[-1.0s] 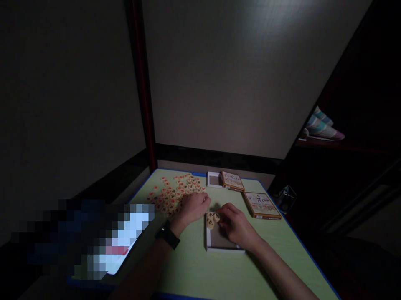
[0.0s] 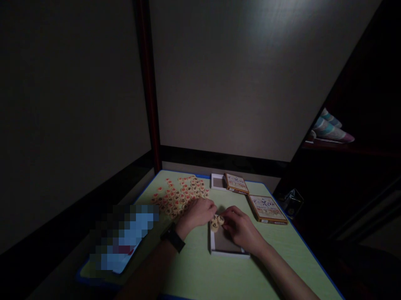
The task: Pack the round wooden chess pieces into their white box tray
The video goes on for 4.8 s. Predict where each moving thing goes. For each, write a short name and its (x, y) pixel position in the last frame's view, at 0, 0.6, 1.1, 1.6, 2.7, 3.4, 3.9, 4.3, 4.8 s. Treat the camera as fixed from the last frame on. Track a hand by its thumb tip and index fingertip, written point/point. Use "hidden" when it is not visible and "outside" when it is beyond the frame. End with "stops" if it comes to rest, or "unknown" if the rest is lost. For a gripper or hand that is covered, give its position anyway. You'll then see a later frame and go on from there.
round wooden chess pieces: hidden hidden hidden hidden (201, 186) (193, 189) (202, 190) (212, 201) (217, 204)
left hand: (213, 207)/(212, 214) (182, 210)/(177, 199) (184, 204)/(182, 197) (190, 201)/(191, 202) (190, 202)/(189, 199) (189, 200)/(190, 197) (195, 192)/(202, 191) (206, 197)/(211, 200) (211, 205)/(211, 207)
right hand: (230, 226)/(219, 219) (228, 220)/(222, 215) (228, 210)/(223, 208) (203, 191)/(200, 193) (202, 189)/(201, 188) (195, 194)/(194, 191) (202, 192)/(198, 190) (215, 206)/(208, 199) (215, 207)/(213, 205)

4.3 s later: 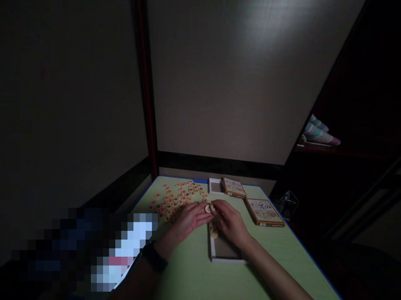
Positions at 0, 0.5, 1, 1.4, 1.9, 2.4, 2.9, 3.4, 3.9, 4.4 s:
round wooden chess pieces: (212, 208) (217, 210) (211, 214) (212, 216) (211, 216) (213, 214) (222, 209) (212, 215) (230, 216) (226, 234)
left hand: (206, 204)/(210, 207) (211, 212)/(210, 214) (210, 213)/(212, 213) (211, 215)/(212, 210) (212, 214)/(211, 209) (210, 212)/(210, 206) (206, 208)/(209, 203) (212, 215)/(213, 208) (207, 214)/(208, 214) (208, 222)/(209, 227)
right hand: (215, 212)/(207, 205) (215, 214)/(213, 212) (212, 216)/(208, 208) (208, 221)/(206, 209) (211, 219)/(209, 208) (212, 217)/(209, 209) (221, 211)/(217, 204) (213, 219)/(209, 210) (226, 219)/(223, 212) (229, 237)/(225, 234)

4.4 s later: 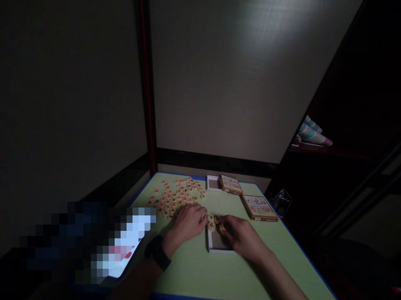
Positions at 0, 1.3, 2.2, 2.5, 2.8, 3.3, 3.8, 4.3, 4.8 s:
round wooden chess pieces: hidden (201, 202) (197, 180) (187, 186) (182, 187) (182, 186) (209, 202) (211, 210) (208, 215)
left hand: (205, 216)/(206, 221) (213, 232)/(211, 232) (215, 225)/(211, 229) (215, 226)/(212, 230) (215, 224)/(210, 229) (207, 211)/(207, 218) (208, 201)/(211, 199) (209, 201)/(206, 211) (208, 203)/(205, 216)
right hand: (225, 230)/(221, 226) (201, 211)/(199, 204) (200, 186)/(195, 181) (191, 188)/(186, 188) (187, 193)/(184, 194) (185, 186)/(183, 187) (210, 204)/(206, 200) (213, 214)/(210, 206) (210, 219)/(207, 211)

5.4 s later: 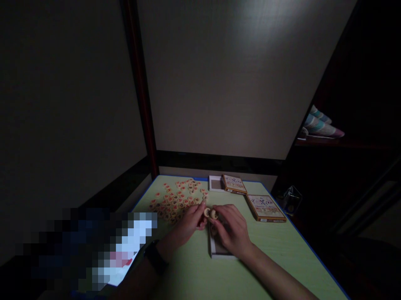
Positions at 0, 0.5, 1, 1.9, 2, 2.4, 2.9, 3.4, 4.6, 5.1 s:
round wooden chess pieces: (211, 213) (219, 212) (220, 227) (221, 228) (221, 229) (221, 229) (221, 229) (221, 229) hidden hidden
round wooden chess piece: hidden hidden hidden hidden (229, 223) (227, 228) (231, 242) (229, 241) (220, 226) (219, 225)
left hand: (206, 202)/(205, 217) (203, 199)/(206, 212) (209, 217)/(209, 222) (210, 218)/(210, 225) (210, 218)/(210, 225) (211, 218)/(210, 224) (211, 219)/(210, 225) (211, 219)/(210, 225) (211, 219)/(210, 224) (196, 200)/(198, 201)
right hand: (214, 220)/(211, 211) (221, 218)/(216, 211) (223, 235)/(217, 233) (230, 224)/(227, 225) (235, 222)/(232, 221) (232, 232)/(223, 229) (232, 237)/(230, 244) (232, 244)/(231, 243) (225, 229)/(220, 230) (227, 226)/(222, 228)

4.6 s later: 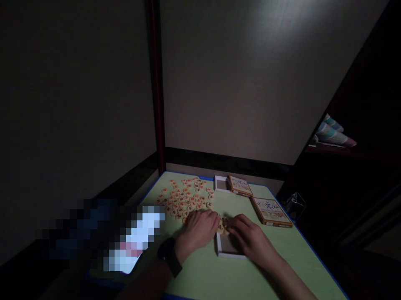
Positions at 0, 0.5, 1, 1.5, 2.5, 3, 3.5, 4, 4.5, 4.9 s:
round wooden chess piece: hidden hidden (208, 194) (219, 227) (219, 230) (219, 232) (221, 230) hidden hidden hidden
left hand: (218, 218)/(216, 223) (203, 198)/(205, 199) (205, 195)/(206, 199) (223, 233)/(222, 227) (216, 237)/(214, 233) (216, 239)/(215, 236) (215, 239)/(215, 237) (214, 238)/(214, 237) (217, 238)/(215, 238) (223, 236)/(219, 233)
right hand: (232, 229)/(226, 230) (234, 226)/(229, 227) (231, 228)/(230, 222) (228, 234)/(223, 227) (235, 232)/(232, 226) (229, 234)/(229, 232) (230, 233)/(227, 231) (231, 235)/(228, 233) (230, 235)/(228, 233) (236, 222)/(242, 229)

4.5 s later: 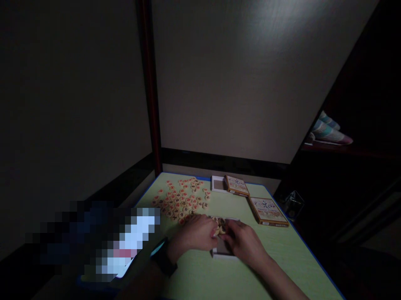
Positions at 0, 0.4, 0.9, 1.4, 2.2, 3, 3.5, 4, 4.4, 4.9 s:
round wooden chess pieces: hidden hidden (198, 183) (200, 180) (203, 189) (207, 201) (192, 209) (191, 208) (192, 201) (218, 203)
left hand: (213, 239)/(211, 239) (219, 237)/(215, 234) (219, 241)/(218, 237) (222, 242)/(219, 238) (224, 245)/(224, 239) (230, 255)/(227, 248) (232, 258)/(229, 252) (230, 256)/(228, 251) (228, 248)/(225, 247) (217, 201)/(218, 200)
right hand: (226, 236)/(225, 234) (232, 222)/(238, 229) (204, 186)/(198, 187) (203, 182)/(197, 181) unknown

